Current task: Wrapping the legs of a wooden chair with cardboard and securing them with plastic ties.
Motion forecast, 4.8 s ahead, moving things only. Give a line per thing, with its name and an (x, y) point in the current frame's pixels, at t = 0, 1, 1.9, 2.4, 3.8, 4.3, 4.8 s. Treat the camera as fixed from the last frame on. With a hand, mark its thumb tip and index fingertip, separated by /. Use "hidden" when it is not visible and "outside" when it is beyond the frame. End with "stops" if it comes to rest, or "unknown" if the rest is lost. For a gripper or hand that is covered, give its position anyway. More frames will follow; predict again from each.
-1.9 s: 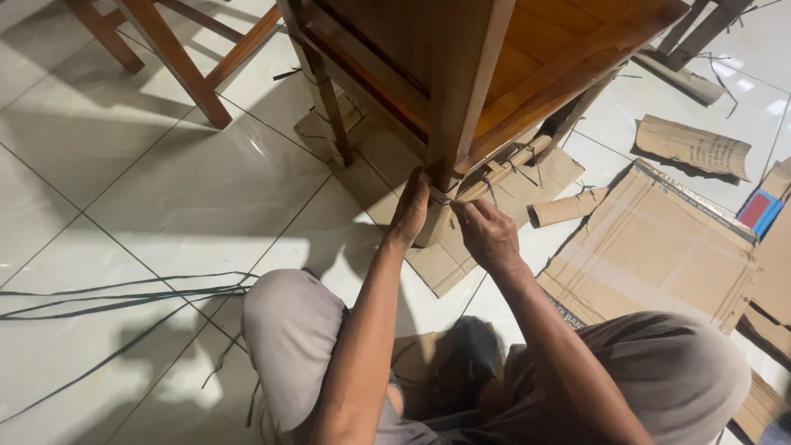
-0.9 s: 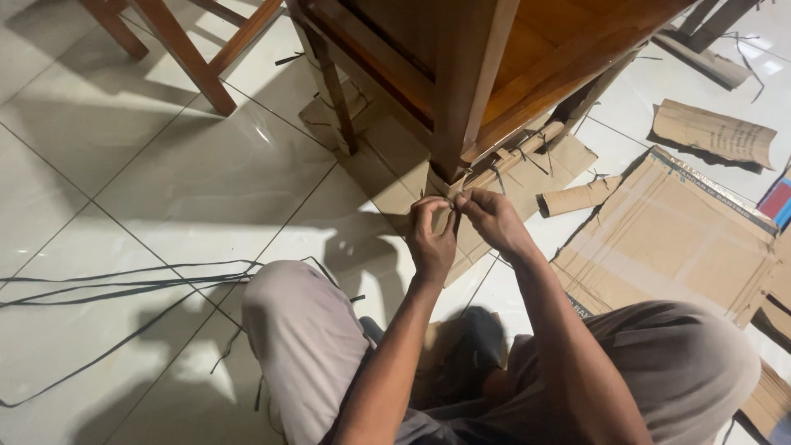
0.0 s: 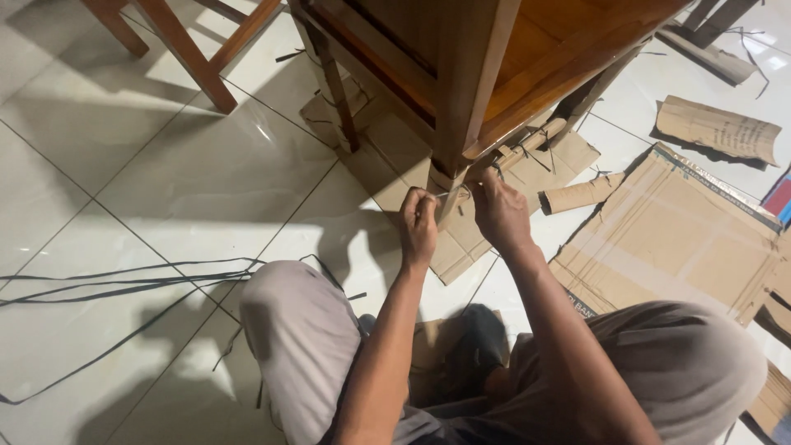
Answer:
left hand: (432, 200)/(437, 206) (436, 190)/(436, 203) (457, 197)/(441, 192) (456, 188)/(451, 189) (450, 193)/(453, 195) (451, 196)/(445, 194) (452, 200)/(452, 198)
right hand: (472, 188)/(472, 185) (485, 166)/(489, 169) (461, 194)/(466, 189) (461, 200)/(460, 201) (461, 196)/(457, 192) (456, 197)/(453, 190) (457, 200)/(452, 196)

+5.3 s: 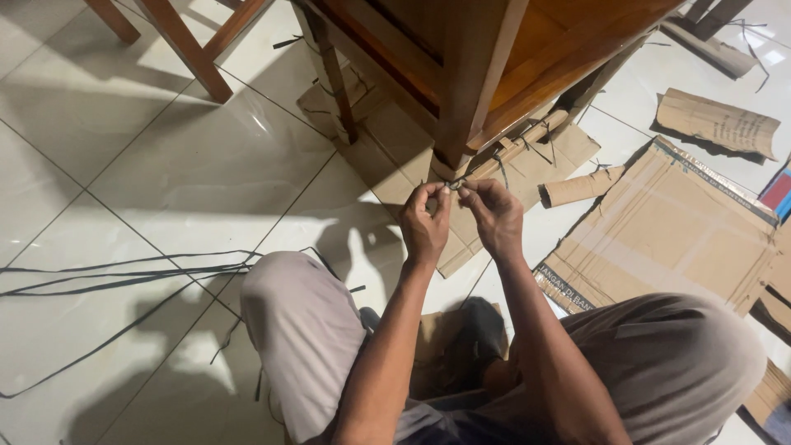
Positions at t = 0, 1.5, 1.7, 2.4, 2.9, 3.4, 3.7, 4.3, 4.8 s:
left hand: (446, 190)/(446, 189) (450, 190)/(448, 195) (449, 193)/(450, 198) (448, 215)/(429, 199) (433, 222)/(430, 191) (441, 234)/(423, 209) (440, 234)/(422, 209) (446, 233)/(425, 209) (450, 231)/(427, 208)
right hand: (459, 191)/(462, 186) (478, 169)/(480, 172) (485, 168)/(487, 171) (474, 196)/(469, 187) (449, 217)/(459, 188) (443, 231)/(453, 207) (444, 232)/(457, 202) (443, 230)/(455, 203) (437, 233)/(451, 206)

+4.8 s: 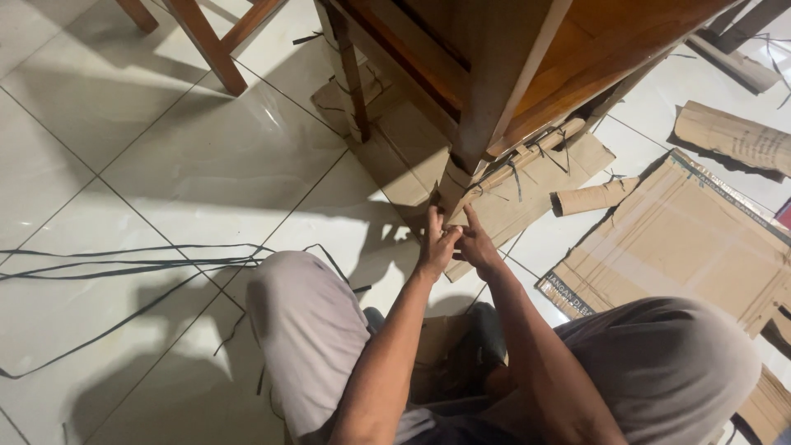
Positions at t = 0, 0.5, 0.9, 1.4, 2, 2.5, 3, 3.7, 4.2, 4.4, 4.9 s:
black plastic tie: (331, 257) (331, 257) (331, 257) (331, 257) (326, 260) (398, 264) (497, 240) (467, 191) (466, 195) (462, 195) (434, 197)
left hand: (462, 229)/(440, 205) (438, 230)/(426, 210) (394, 261)/(391, 251) (357, 314)/(362, 312) (334, 284)/(335, 282) (406, 285)/(398, 280) (436, 237)/(422, 214) (434, 201)/(441, 179) (438, 183)/(447, 179) (436, 183)/(440, 185) (435, 191)/(426, 195)
right hand: (449, 230)/(464, 204) (451, 234)/(470, 208) (432, 272)/(433, 263) (389, 296)/(388, 290) (394, 289)/(392, 283) (391, 258)/(390, 255) (497, 241)/(500, 246) (469, 192)/(467, 186) (461, 180)/(459, 184) (455, 178)/(457, 185) (473, 187)/(471, 188)

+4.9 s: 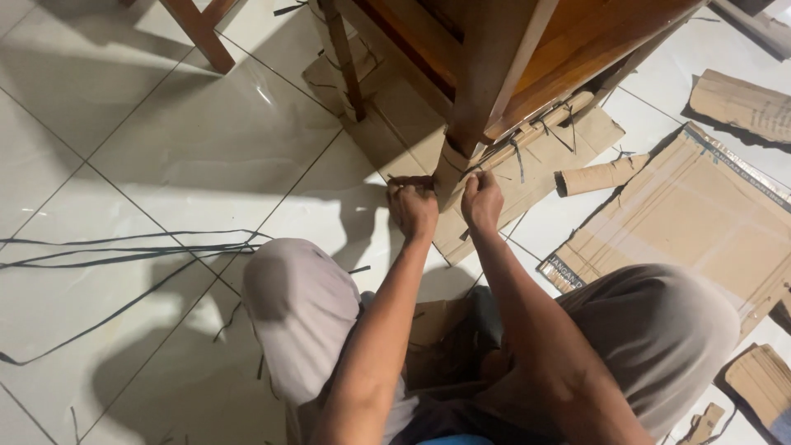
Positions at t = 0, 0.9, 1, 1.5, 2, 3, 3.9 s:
black plastic tie: (433, 185) (442, 204) stops
left hand: (433, 183)/(423, 187) (450, 203)/(447, 203) (450, 206)/(447, 205) (440, 220)/(440, 212) (440, 215)/(442, 205) stops
right hand: (472, 178)/(470, 179) (441, 221)/(442, 222) (440, 223)/(441, 224) (442, 204)/(446, 208) (448, 202)/(449, 206) (448, 211)/(447, 207) (446, 210)/(447, 205)

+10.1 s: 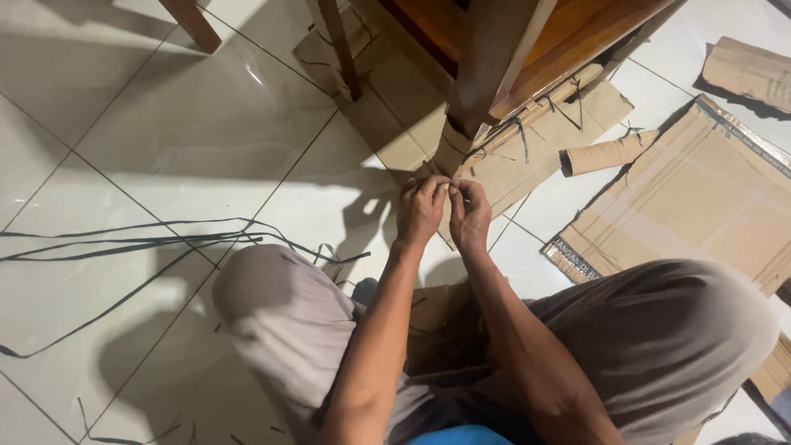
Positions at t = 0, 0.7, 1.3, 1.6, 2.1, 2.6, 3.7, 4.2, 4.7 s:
black plastic tie: (450, 182) (452, 177) (453, 178) (454, 179) (451, 192) (444, 200) (451, 194) stops
black plastic tie: (325, 247) (325, 247) (325, 247) (325, 247) (325, 247) (325, 247) (325, 247) (337, 249) (338, 226)
left hand: (444, 185)/(449, 181) (445, 177)/(444, 175) (442, 174)/(438, 177) (443, 174)/(438, 178) (455, 184)/(447, 181) (440, 200)/(439, 194) (375, 273)/(374, 263) (373, 260)/(376, 252) (360, 233)/(359, 228)
right hand: (451, 188)/(452, 185) (452, 188)/(454, 189) (458, 193)/(458, 195) (458, 195)/(457, 199) (450, 209)/(451, 214) (448, 238)/(451, 239) (416, 257)/(416, 261) (406, 260)/(407, 264) (413, 252)/(412, 255)

